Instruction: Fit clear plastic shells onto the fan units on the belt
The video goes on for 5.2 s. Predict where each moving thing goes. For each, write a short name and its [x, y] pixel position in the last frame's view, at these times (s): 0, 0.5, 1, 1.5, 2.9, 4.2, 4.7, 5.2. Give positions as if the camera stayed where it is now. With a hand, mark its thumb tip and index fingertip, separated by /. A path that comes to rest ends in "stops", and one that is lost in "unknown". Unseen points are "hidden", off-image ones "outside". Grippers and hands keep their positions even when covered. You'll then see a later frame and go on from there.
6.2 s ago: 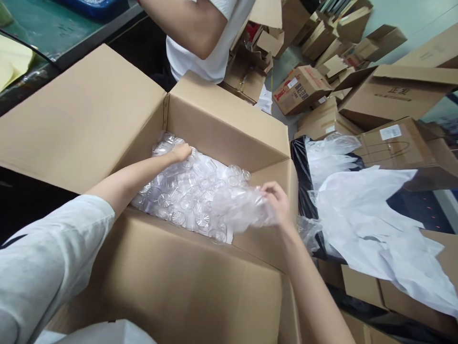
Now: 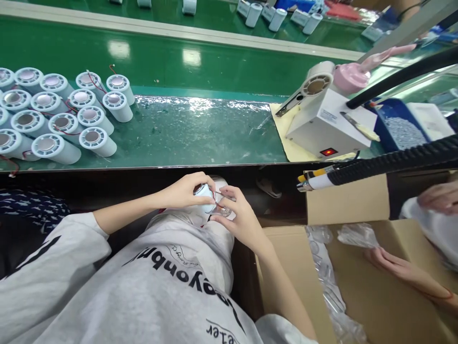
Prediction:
light blue fan unit: [205, 198] [212, 199] [214, 205] [216, 210] [215, 214] hidden hidden hidden
clear plastic shell: [225, 205] [220, 200] [226, 209] [228, 212] [225, 219] hidden hidden hidden
left hand: [216, 204]/[216, 194] [209, 214]/[223, 188] [208, 227]/[229, 190] [207, 231]/[232, 197] [206, 236]/[228, 196] unknown
right hand: [212, 209]/[213, 210] [223, 204]/[221, 204] [220, 225]/[225, 201] [229, 218]/[228, 202] [217, 230]/[220, 206] [327, 271]/[332, 275] outside outside

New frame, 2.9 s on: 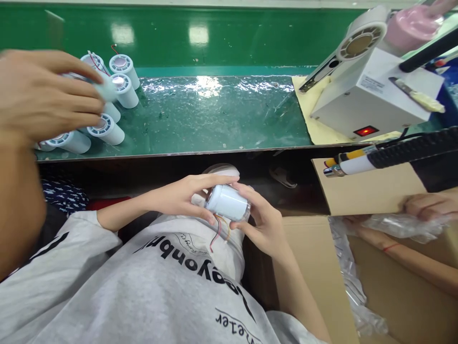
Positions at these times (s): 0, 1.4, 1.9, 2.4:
right hand: [230, 218]/[233, 193] [357, 265]/[361, 269] outside outside

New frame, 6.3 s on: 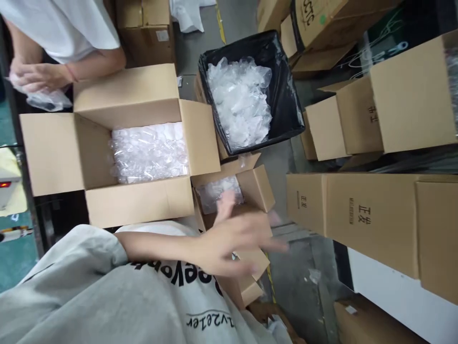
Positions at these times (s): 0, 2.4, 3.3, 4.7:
clear plastic shell: hidden [71, 255] [62, 284] [62, 287]
left hand: [230, 212]/[238, 204] [45, 300]/[62, 289] [72, 286]/[60, 276] [73, 296]/[53, 288]
right hand: [218, 206]/[227, 204] [71, 257]/[71, 253] [56, 292]/[61, 285] [58, 293]/[64, 279]

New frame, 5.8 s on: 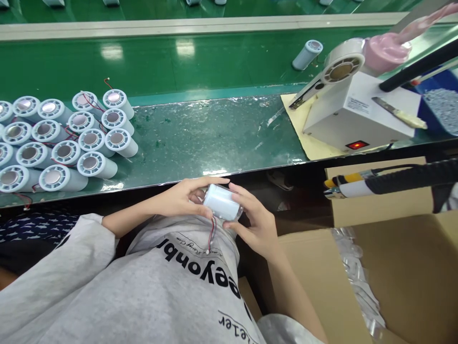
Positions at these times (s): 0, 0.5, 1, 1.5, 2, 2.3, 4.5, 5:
light blue fan unit: [222, 202] [222, 206] [241, 206] [286, 194] [273, 195] [264, 211] [250, 65] [250, 65]
clear plastic shell: [232, 206] [230, 209] [259, 213] [317, 210] [309, 211] [300, 228] hidden hidden
light blue fan unit: hidden hidden hidden hidden hidden hidden [136, 165] [143, 172]
left hand: [216, 220]/[232, 183] [209, 223]/[232, 187] [238, 217]/[262, 188] [319, 204]/[325, 190] [300, 207]/[315, 190] [286, 229]/[304, 205] [144, 166]/[132, 157] [151, 175]/[140, 162]
right hand: [223, 221]/[226, 197] [223, 226]/[224, 198] [251, 226]/[258, 203] [309, 212]/[313, 199] [307, 216]/[307, 199] [294, 238]/[298, 213] unknown

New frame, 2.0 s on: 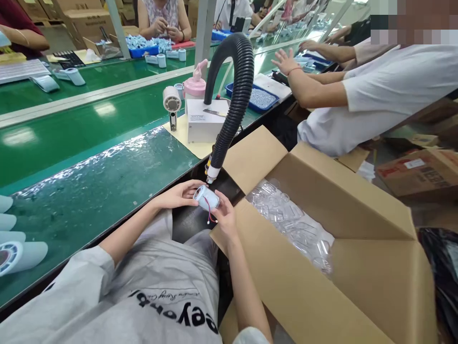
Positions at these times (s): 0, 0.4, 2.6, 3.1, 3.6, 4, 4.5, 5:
light blue fan unit: [207, 199] [202, 217] [123, 124] stops
clear plastic shell: [212, 202] [202, 221] hidden hidden hidden hidden hidden hidden
light blue fan unit: hidden hidden [22, 261] [40, 261] [129, 244] [165, 248] [171, 236] [171, 235]
clear plastic shell: hidden hidden hidden hidden hidden [184, 223] [177, 235] [177, 236]
left hand: [199, 204]/[208, 184] [187, 231]/[202, 201] [31, 257]/[16, 254] [49, 260]/[31, 253] [118, 227]/[134, 233] [166, 227]/[174, 237] [174, 253]/[177, 224] [167, 257]/[173, 217]
right hand: [209, 208]/[212, 192] [198, 234]/[200, 210] unknown

